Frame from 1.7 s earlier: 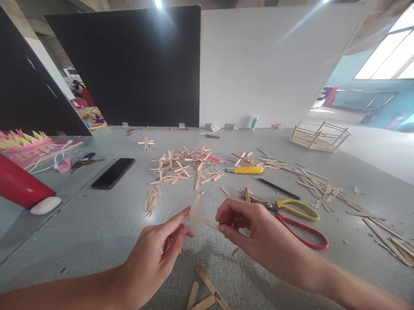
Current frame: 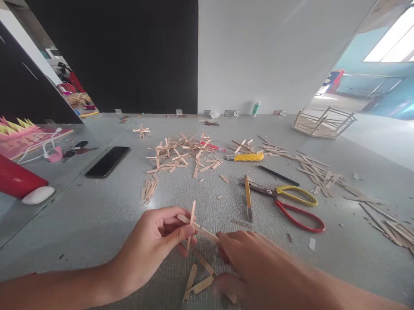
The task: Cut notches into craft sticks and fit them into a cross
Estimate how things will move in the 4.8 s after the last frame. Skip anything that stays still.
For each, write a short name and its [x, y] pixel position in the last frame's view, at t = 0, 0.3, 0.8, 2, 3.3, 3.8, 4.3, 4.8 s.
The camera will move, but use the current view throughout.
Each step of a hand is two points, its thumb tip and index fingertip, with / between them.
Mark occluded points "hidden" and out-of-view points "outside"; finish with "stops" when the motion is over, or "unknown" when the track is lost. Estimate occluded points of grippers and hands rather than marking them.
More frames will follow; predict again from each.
wooden craft stick cross: [194, 227] [192, 221] [195, 225] [203, 256] [198, 234] [194, 227] [199, 236] [198, 245]
notched wooden craft stick: [212, 275] [213, 273] [227, 191] [205, 221] [192, 228] [183, 228] [191, 244] [193, 242]
left hand: [200, 225]/[198, 232] [199, 221]/[198, 223] [200, 226]/[200, 229] [206, 258]/[207, 260] [202, 234]/[206, 225] [193, 231]/[190, 228] [194, 254]/[193, 240] [196, 272]/[188, 242]
right hand: [229, 284]/[231, 277] [243, 285]/[239, 297] [240, 197]/[238, 201] [232, 220]/[218, 226] [215, 227]/[204, 225] [207, 236]/[217, 254] [211, 243]/[226, 271] [210, 251]/[219, 279]

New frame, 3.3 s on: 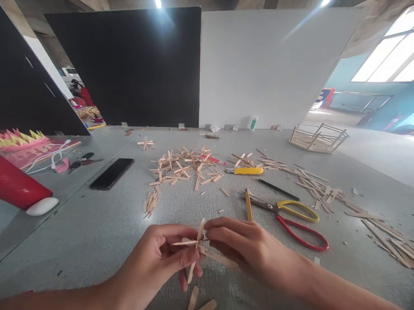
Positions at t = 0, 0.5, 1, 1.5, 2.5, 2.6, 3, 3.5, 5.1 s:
wooden craft stick cross: [200, 249] [197, 242] [201, 251] [201, 261] [204, 254] [203, 254] [203, 251] [200, 244] [197, 260]
notched wooden craft stick: [196, 242] [189, 242] [197, 259] [200, 258] [201, 254] [202, 252] [201, 248] [200, 242] [197, 255]
left hand: [205, 249]/[208, 240] [195, 245]/[192, 243] [196, 270]/[196, 255] [199, 289]/[191, 257] [196, 273]/[197, 255] [194, 265]/[187, 237] [210, 269]/[212, 295] [208, 263]/[206, 274] [188, 270]/[188, 273]
right hand: [217, 242]/[206, 240] [209, 251]/[219, 271] [213, 258]/[228, 290] [212, 267]/[222, 298] [208, 256]/[219, 286] [207, 255]/[217, 284] [197, 256]/[206, 281] [206, 243]/[210, 245] unknown

